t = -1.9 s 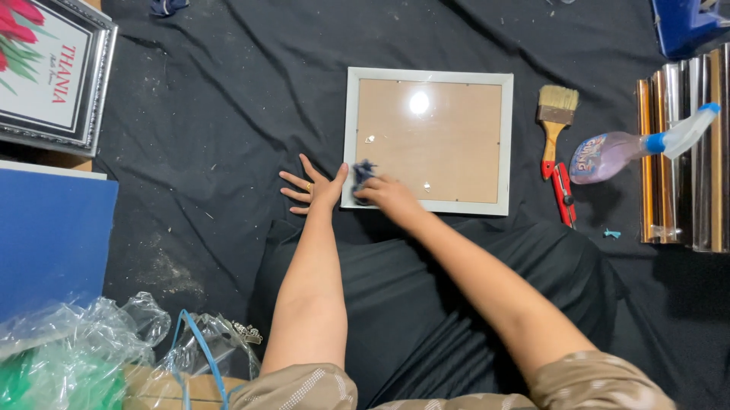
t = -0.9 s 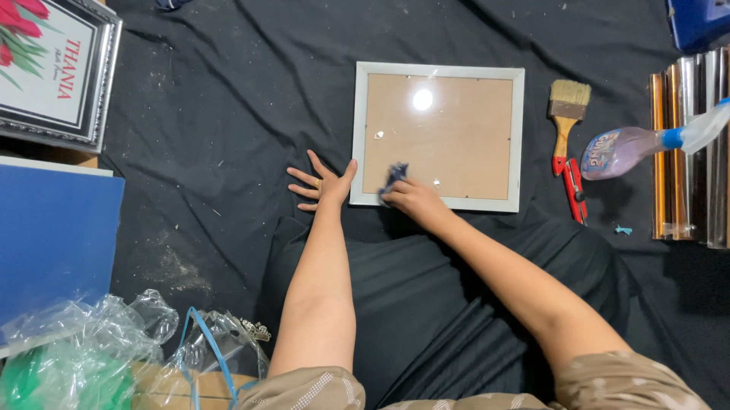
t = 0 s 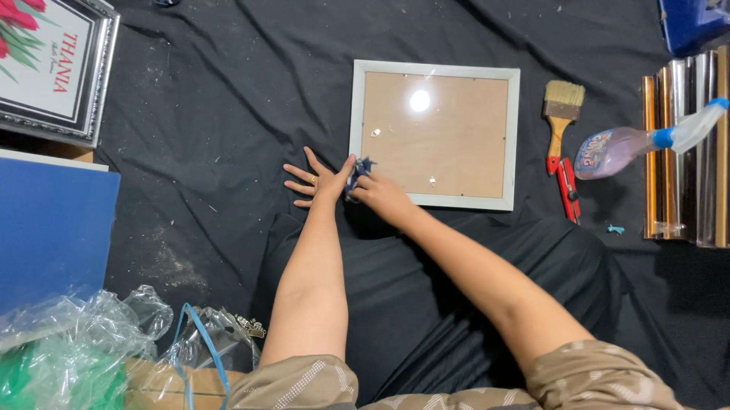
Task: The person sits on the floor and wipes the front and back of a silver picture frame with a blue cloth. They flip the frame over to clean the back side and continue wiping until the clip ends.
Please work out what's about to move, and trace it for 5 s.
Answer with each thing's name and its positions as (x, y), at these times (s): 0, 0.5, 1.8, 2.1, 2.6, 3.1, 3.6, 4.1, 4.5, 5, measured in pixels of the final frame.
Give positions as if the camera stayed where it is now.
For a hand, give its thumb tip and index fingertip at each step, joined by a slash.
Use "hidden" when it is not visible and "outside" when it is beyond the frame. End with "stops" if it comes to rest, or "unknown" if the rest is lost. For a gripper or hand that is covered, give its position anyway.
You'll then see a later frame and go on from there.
dark blue cloth: (359, 173) (438, 180) (474, 184) (500, 172) (512, 183) (505, 116) (506, 95) (504, 135) (508, 93) (510, 80)
left hand: (357, 155)/(304, 148) (369, 164)/(307, 150) (367, 162)/(306, 149) stops
right hand: (358, 197)/(357, 197) (435, 204)/(431, 204) (474, 210)/(468, 210) (506, 191)/(500, 187) (508, 203)/(504, 196) (510, 123)/(509, 116) (513, 97)/(513, 91) (510, 141)/(510, 135) (510, 105)/(508, 96) (513, 89)/(512, 83)

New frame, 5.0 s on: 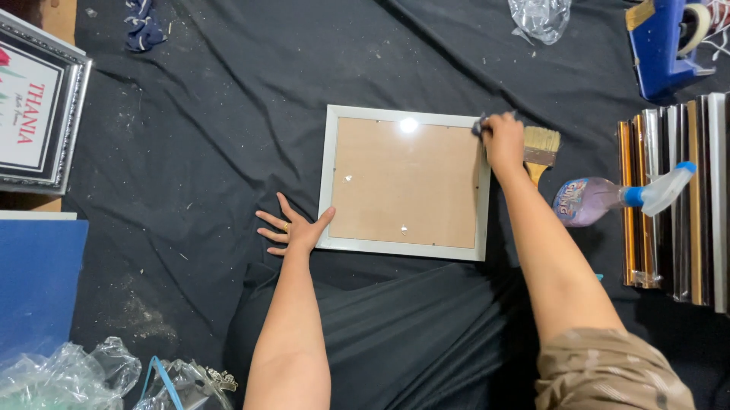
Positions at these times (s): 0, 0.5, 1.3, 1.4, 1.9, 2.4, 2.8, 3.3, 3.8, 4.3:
dark blue cloth: (484, 123) (465, 116) (422, 110) (462, 113) (388, 100) (411, 104) (342, 112) (339, 130) (342, 159) (437, 200)
left hand: (336, 207)/(277, 195) (337, 207)/(278, 195) (335, 208)/(278, 194) (335, 207)/(277, 195) (334, 207)/(280, 195) (332, 206)/(277, 194) (332, 206)/(277, 195) (322, 200)/(280, 196) (311, 200)/(313, 193) (323, 204)/(321, 195)
right hand: (487, 132)/(486, 126) (462, 122)/(462, 116) (421, 130)/(414, 123) (457, 129)/(451, 121) (374, 117)/(371, 110) (401, 120)/(397, 114) (336, 134)/(327, 132) (332, 149)/(326, 147) (339, 177)/(331, 172) (435, 216)/(427, 207)

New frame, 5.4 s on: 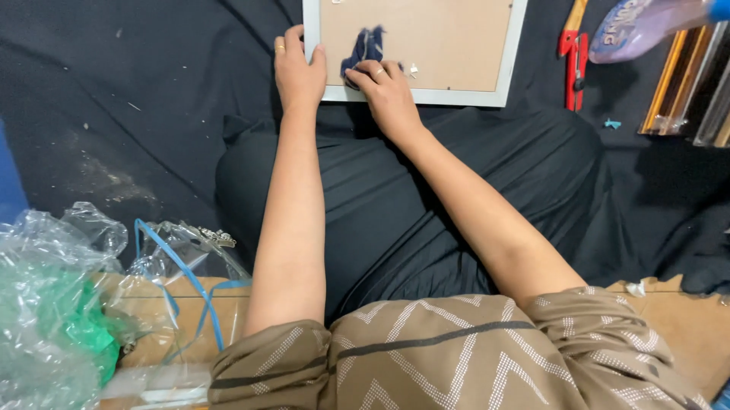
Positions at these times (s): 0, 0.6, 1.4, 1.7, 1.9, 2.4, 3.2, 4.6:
dark blue cloth: (364, 52) (397, 9) outside outside outside outside outside outside
plain silver picture frame with brown backing: (415, 17) outside outside outside outside outside stops
left hand: (318, 45)/(305, 30) (311, 3)/outside (303, 1)/outside outside outside outside stops
right hand: (372, 81)/(350, 68) (379, 36)/(371, 20) outside outside outside outside outside outside

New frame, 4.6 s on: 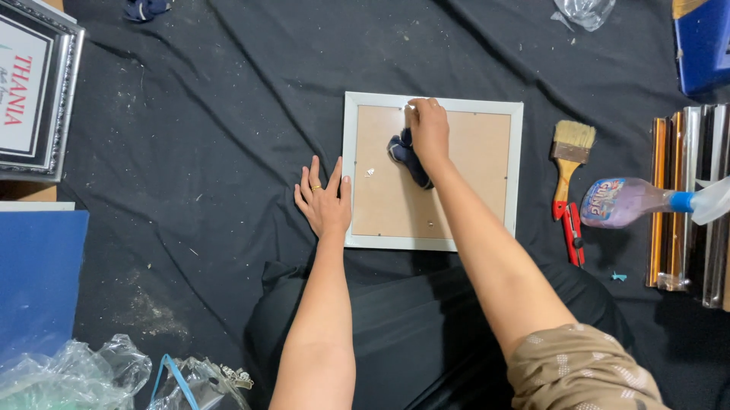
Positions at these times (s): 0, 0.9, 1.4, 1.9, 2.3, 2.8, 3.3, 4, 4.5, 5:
dark blue cloth: (408, 157) (408, 157) (408, 157) (408, 157) (408, 157) (404, 143) (397, 107) (396, 102) (366, 130) (365, 119)
right hand: (412, 113)/(411, 107) (406, 106)/(406, 104) (404, 108)/(410, 107) (403, 107)/(409, 107) (402, 111)/(407, 108) (402, 150)/(404, 142) (401, 123)/(393, 106) (391, 117)/(388, 105) (366, 149)/(357, 142) (367, 135)/(358, 125)

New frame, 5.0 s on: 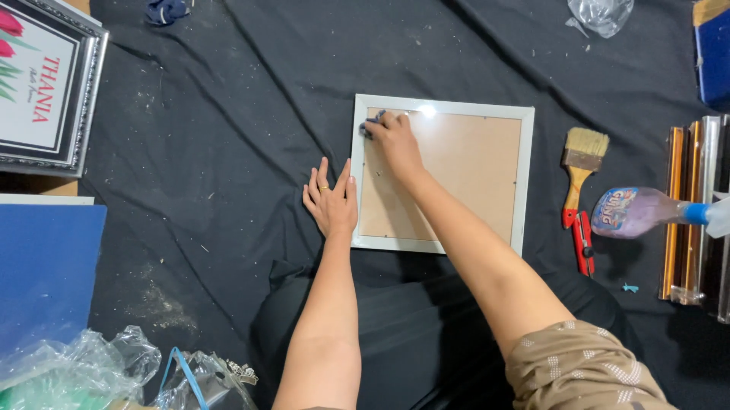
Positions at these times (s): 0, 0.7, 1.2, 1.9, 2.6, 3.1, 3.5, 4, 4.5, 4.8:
dark blue cloth: (374, 122) (402, 105) (404, 194) (439, 172) (462, 160) (473, 222) (495, 118) (500, 152) (497, 217) (455, 223)
left hand: (350, 179)/(350, 162) (351, 178)/(351, 163) (352, 176)/(351, 161) (367, 177)/(350, 160) (367, 177)/(350, 160) (367, 177)/(351, 160) (366, 177)/(350, 160) (367, 177)/(352, 161) (366, 176)/(351, 160) (358, 175)/(352, 161)
right hand: (376, 137)/(367, 127) (407, 116)/(398, 107) (412, 209)/(396, 201) (443, 196)/(432, 185) (469, 172)/(457, 162) (479, 242)/(465, 228) (499, 129)/(495, 117) (511, 157)/(503, 148) (508, 229)/(504, 224) (458, 239)/(449, 234)

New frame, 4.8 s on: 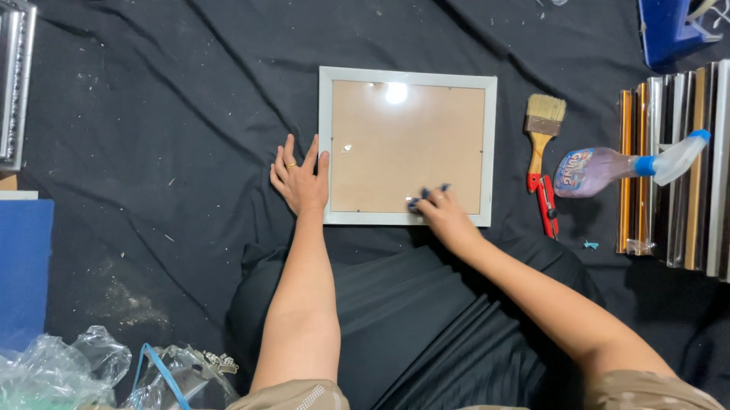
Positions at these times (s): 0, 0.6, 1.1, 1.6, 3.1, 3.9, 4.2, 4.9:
dark blue cloth: (425, 198) (409, 169) (348, 154) (450, 126) (465, 89) (346, 78) (342, 136) (376, 83)
right hand: (429, 212)/(419, 208) (404, 180)/(407, 173) (346, 170)/(340, 157) (448, 137)/(448, 125) (460, 101)/(456, 95) (342, 98)/(334, 87) (347, 159)/(330, 150) (374, 100)/(365, 93)

